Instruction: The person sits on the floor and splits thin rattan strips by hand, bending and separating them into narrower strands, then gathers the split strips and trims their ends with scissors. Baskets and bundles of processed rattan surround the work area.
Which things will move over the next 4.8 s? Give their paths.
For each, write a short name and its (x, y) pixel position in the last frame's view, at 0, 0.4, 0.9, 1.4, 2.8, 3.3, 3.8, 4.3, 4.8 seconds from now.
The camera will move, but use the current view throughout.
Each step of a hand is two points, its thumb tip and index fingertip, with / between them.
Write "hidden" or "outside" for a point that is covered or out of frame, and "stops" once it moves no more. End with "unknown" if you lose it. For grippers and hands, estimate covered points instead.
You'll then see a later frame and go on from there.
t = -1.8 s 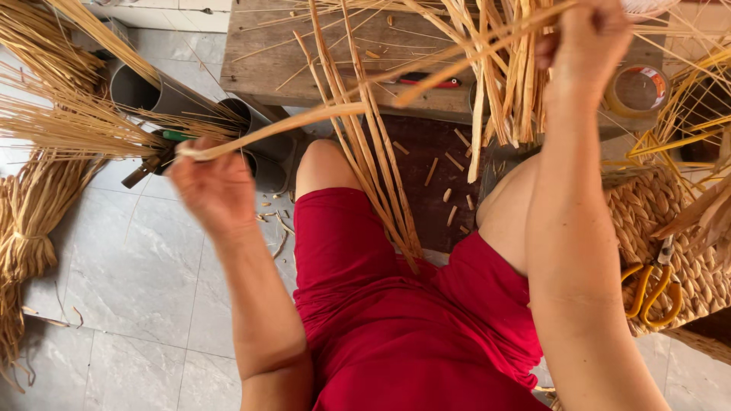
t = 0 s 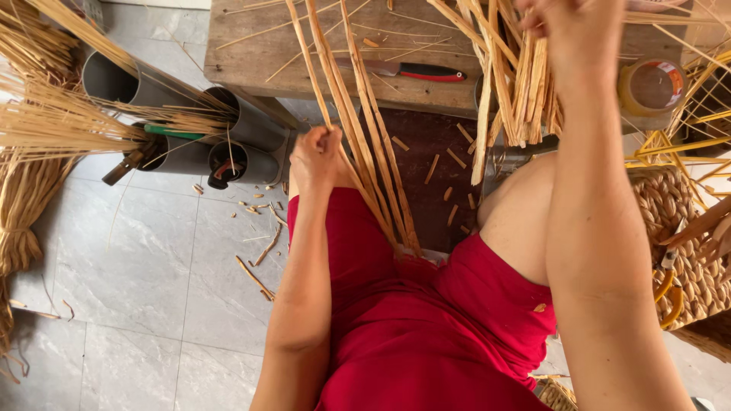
dried rattan strip: (328, 123) (343, 104) (355, 99) (365, 100) (450, 38) hidden hidden hidden hidden
dried rattan strip: (346, 114) (346, 114) (346, 114) (346, 114) (346, 114) (346, 114) (337, 115) (323, 99) (343, 95)
left hand: (340, 130)/(334, 130) (347, 108)/(350, 92) (376, 121)/(370, 120) (379, 128)/(378, 127) (414, 123)/(415, 110) (344, 141)/(331, 127) (348, 129)/(341, 125) (337, 121)/(340, 97) (361, 122)/(359, 120)
right hand: outside/(508, 1) (378, 145)/(372, 130) (384, 126)/(379, 119) (388, 122)/(386, 122) (446, 52)/(441, 62) unknown

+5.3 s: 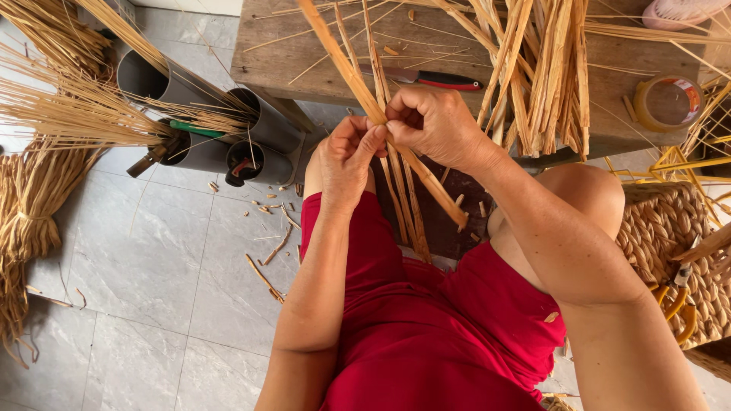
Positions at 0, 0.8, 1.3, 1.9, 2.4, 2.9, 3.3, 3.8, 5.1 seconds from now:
dried rattan strip: (365, 100) (343, 24) (400, 101) hidden hidden hidden hidden hidden hidden
dried rattan strip: (373, 128) (373, 128) (373, 128) (373, 128) (363, 122) (386, 111) (384, 106) (379, 105) (417, 69)
left hand: (380, 130)/(380, 127) (117, 182)/(105, 150) (386, 117)/(390, 104) (378, 154)/(365, 139) (376, 135)/(378, 131) (390, 142)/(392, 138) (391, 134)/(384, 130) (387, 130)/(384, 128) (358, 127)/(362, 130)
right hand: (392, 126)/(397, 125) outside (402, 108)/(394, 108) unknown

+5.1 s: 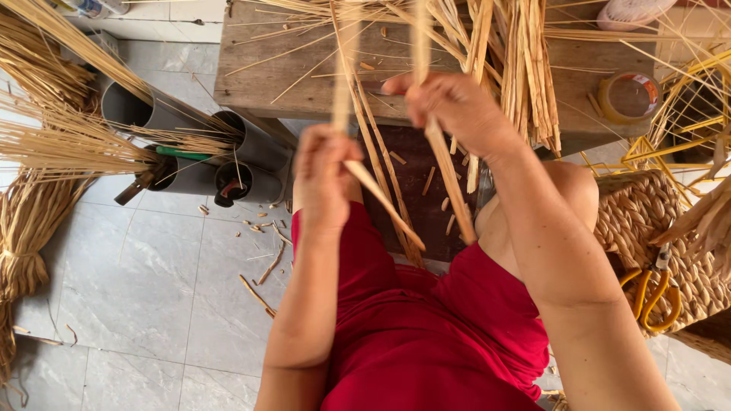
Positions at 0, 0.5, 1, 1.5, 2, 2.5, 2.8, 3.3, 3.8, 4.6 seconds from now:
dried rattan strip: (367, 131) (367, 131) (359, 137) (365, 133) (367, 127) (368, 124) (363, 122) (350, 123) (357, 122) (354, 107)
left hand: (336, 139)/(341, 141) (361, 162)/(351, 149) (376, 164)/(369, 159) (375, 153)/(374, 146) (371, 147)/(368, 142) (374, 148)/(365, 146) (369, 147)/(360, 147) (358, 155)/(350, 157) (361, 149)/(355, 147) (194, 169)/(197, 170)

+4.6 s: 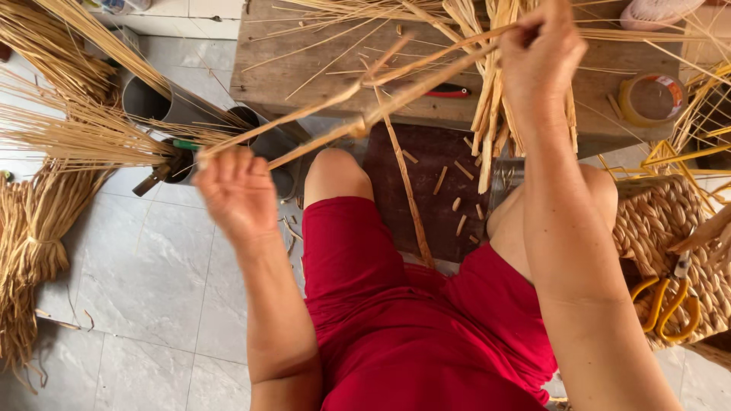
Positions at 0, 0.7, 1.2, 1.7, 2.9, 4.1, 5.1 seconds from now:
dried rattan strip: (368, 103) (384, 107) hidden hidden hidden hidden hidden
dried rattan strip: (401, 160) (401, 160) (401, 160) (384, 136) (368, 107) (356, 63) hidden
bundle of split rattan strips: (508, 71) (508, 71) (508, 71) (508, 71) (508, 71) (508, 71) (534, 59)
left hand: (210, 162)/(212, 163) (320, 141)/(324, 135) (391, 165)/(380, 151) (403, 174)/(405, 172) (384, 139)/(381, 137) (178, 173)/(186, 164) (459, 80)/(438, 67)
right hand: (529, 26)/(528, 21) (409, 110)/(401, 116) unknown

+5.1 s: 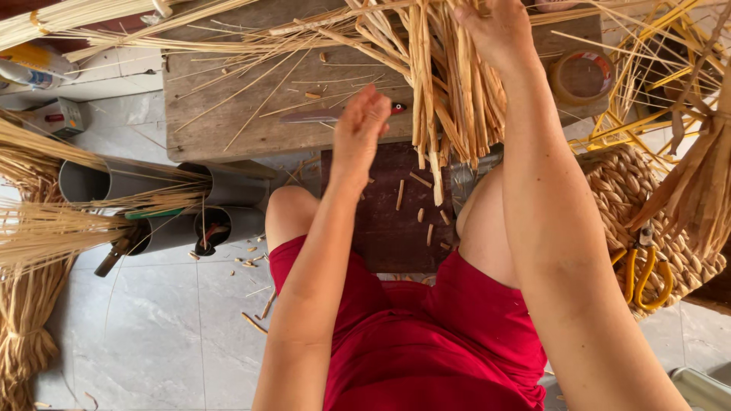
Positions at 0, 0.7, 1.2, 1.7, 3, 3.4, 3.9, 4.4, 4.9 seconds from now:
bundle of split rattan strips: (455, 63) (431, 52) (363, 50) (187, 164) (372, 376) (384, 349) (406, 319) (425, 296) (392, 331)
large dark metal scissors: hidden hidden (437, 72) (437, 72) (437, 72) (437, 72) (431, 84) (489, 78) (559, 313)
left hand: (386, 100)/(368, 85) (406, 44)/(414, 60) (356, 60)/(374, 40) (182, 151)/(200, 101) (391, 375)/(388, 302) (397, 352)/(400, 268) (405, 340)/(423, 286) (406, 320)/(427, 277) (373, 332)/(409, 281)
right hand: (460, 2)/outside (432, 30)/(436, 47) (373, 118)/(393, 3) (355, 166)/(301, 138) (470, 355)/(440, 283) (517, 77)/(511, 73) (433, 120)/(448, 87) (493, 95)/(488, 66) (532, 310)/(562, 286)

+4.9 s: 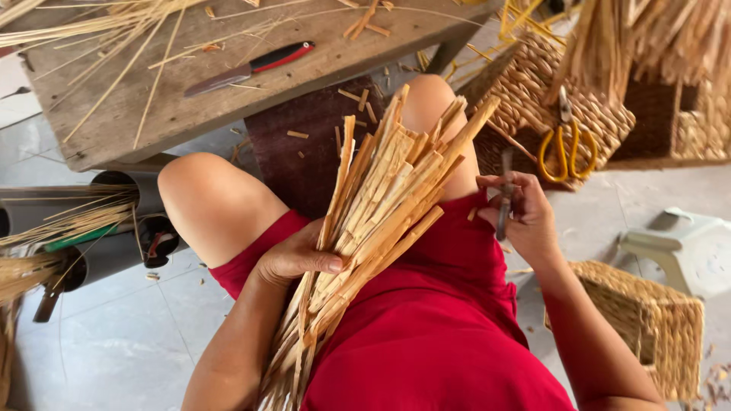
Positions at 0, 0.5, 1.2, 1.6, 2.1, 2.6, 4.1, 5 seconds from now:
bundle of split rattan strips: (352, 251) (328, 281) (360, 331) stops
large dark metal scissors: (504, 200) (489, 41) (653, 164) (494, 159) (503, 149) (409, 243) (415, 248) (443, 213)
split rattan strip: hidden hidden (329, 240) (346, 291) (350, 284) (362, 309) (372, 308) (401, 316)
left hand: (339, 266)/(365, 216) (342, 278)/(370, 213) (351, 197)/(363, 189) (391, 250)/(390, 249) (398, 235)/(389, 229) (362, 238)/(357, 224) (383, 243)/(373, 229) (392, 253)/(416, 234)
right hand: (482, 208)/(501, 176) (474, 79)/(488, 50) (590, 171)/(627, 149) (423, 208)/(450, 161) (438, 196)/(460, 148) (393, 299)/(404, 203) (391, 303)/(408, 214) (425, 262)/(404, 222)

